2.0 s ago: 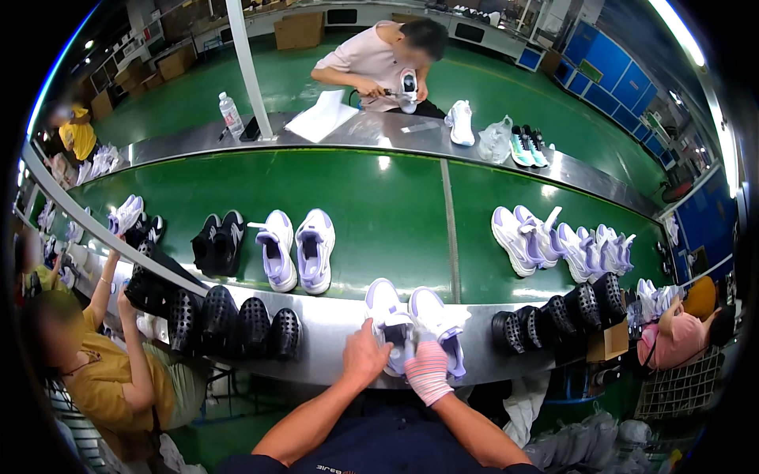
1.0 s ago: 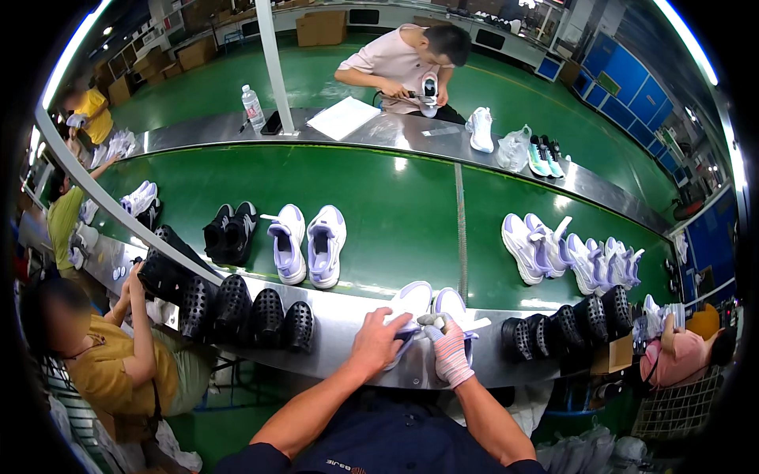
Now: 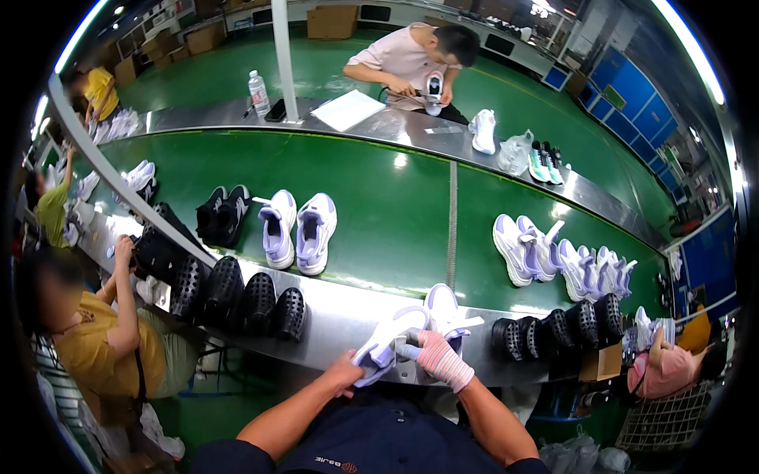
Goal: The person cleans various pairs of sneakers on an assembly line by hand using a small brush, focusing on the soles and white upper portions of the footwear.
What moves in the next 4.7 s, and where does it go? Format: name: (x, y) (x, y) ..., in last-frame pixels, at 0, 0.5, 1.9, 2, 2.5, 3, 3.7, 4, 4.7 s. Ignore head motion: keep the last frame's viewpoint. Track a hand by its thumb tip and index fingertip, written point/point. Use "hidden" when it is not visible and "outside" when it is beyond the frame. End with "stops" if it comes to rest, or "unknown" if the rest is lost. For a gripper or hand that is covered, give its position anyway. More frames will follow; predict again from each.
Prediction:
white and lavender sneaker: (389, 341) (383, 353) (378, 322) stops
white and lavender sneaker: (445, 318) (445, 318) (445, 318) (445, 318) (445, 318) (447, 339) (465, 333) (460, 334) (452, 345)
left hand: (362, 372)/(357, 355) (338, 347)/(360, 319) (357, 342)/(346, 328) (363, 336)/(357, 324) (361, 355)/(360, 351) (415, 359)/(409, 349) (424, 350)/(435, 344) (420, 359)/(430, 351) (407, 348)/(397, 353)
right hand: (400, 346)/(398, 343) (390, 371)/(387, 362) (382, 352)/(397, 351) (376, 347)/(395, 348) (406, 370)/(412, 370) (424, 362)/(439, 362) (417, 355)/(425, 361) (415, 357)/(420, 360) (449, 341)/(439, 351)

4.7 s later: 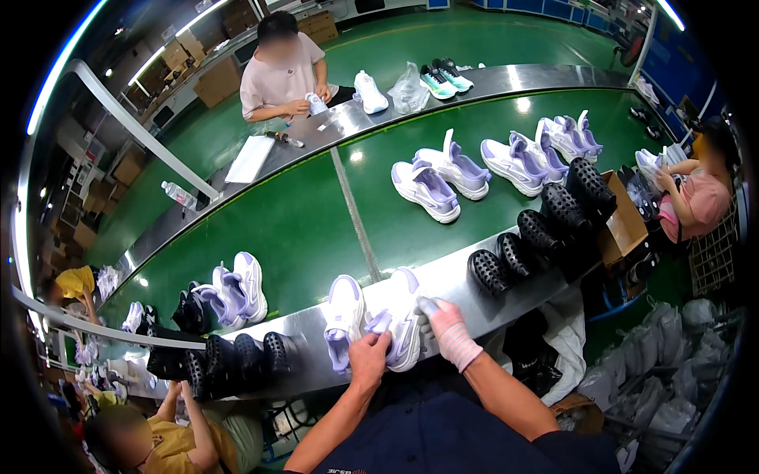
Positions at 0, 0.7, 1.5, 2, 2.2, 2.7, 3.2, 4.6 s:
white and lavender sneaker: (398, 318) (403, 317) (402, 317) (405, 315) (406, 315) (419, 309) (421, 308) (305, 252)
white and lavender sneaker: (453, 172) (453, 172) (453, 172) (453, 172) (453, 172) (453, 172) (453, 172) (436, 173)
left hand: (387, 333)/(384, 341) (389, 336)/(389, 344) (390, 336)/(392, 344) (394, 335)/(393, 345) (400, 338)/(396, 346) (409, 335)/(405, 328) (414, 366)/(408, 357) (325, 368)/(320, 360)
right hand: (420, 308)/(420, 320) (411, 333)/(411, 338) (405, 319)/(408, 327) (407, 329)/(417, 329) (415, 332)/(426, 331) (424, 339)/(439, 332) (429, 336)/(435, 328) (457, 215)/(446, 190)

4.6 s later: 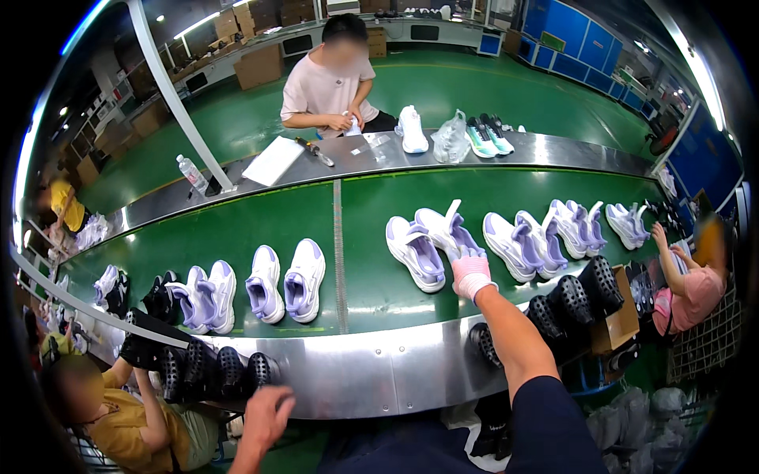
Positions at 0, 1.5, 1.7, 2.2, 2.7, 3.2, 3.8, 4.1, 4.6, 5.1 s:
white and lavender sneaker: (448, 237) (391, 348) stops
black perforated shoe insert: hidden hidden hidden (459, 383) outside outside stops
left hand: (291, 404)/(288, 395) (336, 402)/(330, 391) (363, 398)/(356, 394) (469, 365)/(459, 321) (409, 384)/(410, 371) outside outside outside outside outside
right hand: (458, 282)/(453, 255) (572, 325)/(597, 310) (572, 324)/(589, 312) (468, 415)/(486, 388) (438, 397)/(439, 397) (422, 421)/(422, 422) (366, 466)/(367, 457) (327, 471)/(333, 466) outside outside

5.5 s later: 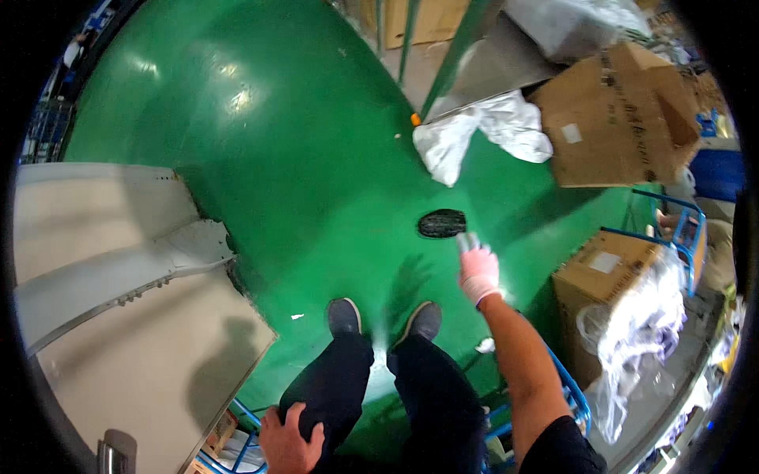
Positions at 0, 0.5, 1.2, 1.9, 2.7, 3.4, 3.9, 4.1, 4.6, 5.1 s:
black perforated shoe insert: (441, 223) (405, 285) outside outside outside outside outside outside hidden hidden
left hand: (318, 430)/(298, 406) (329, 427)/(306, 403) outside outside outside outside outside outside outside unknown
right hand: (469, 267)/(463, 239) (430, 297)/(431, 287) outside outside outside outside outside outside outside outside

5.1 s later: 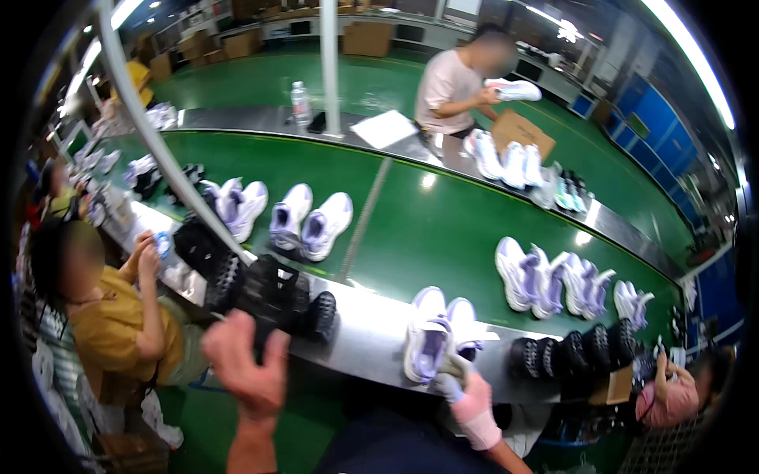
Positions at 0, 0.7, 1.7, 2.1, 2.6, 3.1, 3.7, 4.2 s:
black perforated shoe insert: (263, 318) (430, 391) (424, 361) (422, 352) hidden hidden hidden (414, 353)
left hand: (283, 339)/(254, 323) (425, 359)/(421, 355) (417, 336)/(421, 327) (410, 361)/(409, 330) (399, 350)/(398, 332) (395, 350)/(395, 328) (409, 353)/(413, 349) (419, 397)/(432, 373)
right hand: (442, 375)/(447, 362) (429, 414)/(449, 403) (421, 354)/(425, 352) (426, 356)/(439, 357) (427, 341)/(426, 330) (423, 344)/(430, 329) (435, 344)/(438, 340) (460, 367)/(469, 361)

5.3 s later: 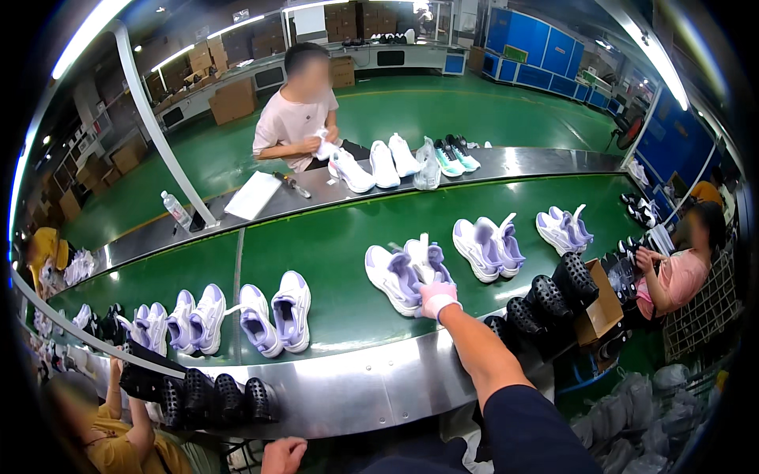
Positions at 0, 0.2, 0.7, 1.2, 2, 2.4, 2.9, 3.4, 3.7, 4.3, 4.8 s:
white and lavender sneaker: (394, 280) (380, 295) (361, 370) stops
white and lavender sneaker: (429, 268) (417, 290) (422, 374) (422, 374) (422, 374) (422, 374) (422, 374) (422, 374) (422, 374) (414, 361) (423, 361)
black perforated shoe insert: hidden hidden hidden hidden hidden hidden (509, 350) (439, 390) (437, 394) (432, 369) (427, 372)
left hand: (306, 449)/(301, 438) (313, 455)/(312, 449) (344, 393)/(324, 364) (354, 394)/(354, 384) (410, 402)/(413, 395) (413, 404)/(415, 398) (474, 364)/(455, 316) (447, 358)/(437, 360) (438, 372)/(434, 364) (423, 365)/(422, 360) (422, 378)/(402, 361)
right hand: (420, 313)/(416, 287) (409, 313)/(410, 310) (461, 374)/(475, 362) (555, 321)/(566, 307) (557, 329)/(570, 313) (561, 331)/(573, 314) (524, 378)/(536, 355) (456, 403)/(446, 416) (438, 419)/(445, 418) (431, 384)/(439, 383) (435, 377)/(444, 375)

